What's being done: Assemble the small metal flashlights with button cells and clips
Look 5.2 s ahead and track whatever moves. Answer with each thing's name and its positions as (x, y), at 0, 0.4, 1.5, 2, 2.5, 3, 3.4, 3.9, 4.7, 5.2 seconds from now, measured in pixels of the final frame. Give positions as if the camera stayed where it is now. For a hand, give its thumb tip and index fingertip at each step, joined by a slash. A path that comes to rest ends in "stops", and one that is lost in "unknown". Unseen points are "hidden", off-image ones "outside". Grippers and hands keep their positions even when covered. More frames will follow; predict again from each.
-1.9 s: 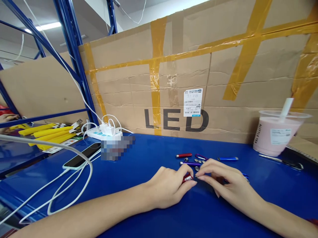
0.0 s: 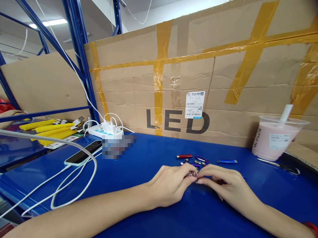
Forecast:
red metal flashlight body: (190, 174) (189, 176) (194, 175) (189, 178) (190, 177) (193, 181) (194, 182) (195, 181) (191, 179) (190, 172)
silver button cell: (197, 175) (197, 175) (198, 175) (197, 177) (197, 178) (199, 183) (200, 183) (201, 181) (200, 177) (201, 170)
left hand: (192, 177)/(196, 177) (196, 181)/(195, 177) (195, 179)/(198, 177) (196, 182)/(193, 178) (196, 180)/(195, 178) (198, 187)/(197, 186) (197, 187)/(196, 186) (198, 186)/(196, 185) (198, 185)/(195, 180) (192, 174)/(193, 179)
right hand: (200, 179)/(197, 181) (200, 178)/(196, 179) (198, 177)/(196, 181) (202, 174)/(201, 178) (200, 175)/(199, 179) (200, 180)/(202, 186) (199, 179)/(203, 185) (199, 179)/(202, 183) (201, 173)/(202, 176) (206, 170)/(206, 173)

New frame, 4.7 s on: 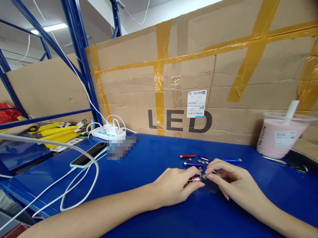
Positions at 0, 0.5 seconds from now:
red metal flashlight body: (195, 178) (194, 172)
silver button cell: (204, 177) (205, 170)
left hand: (202, 184)/(199, 179) (196, 174)/(196, 178)

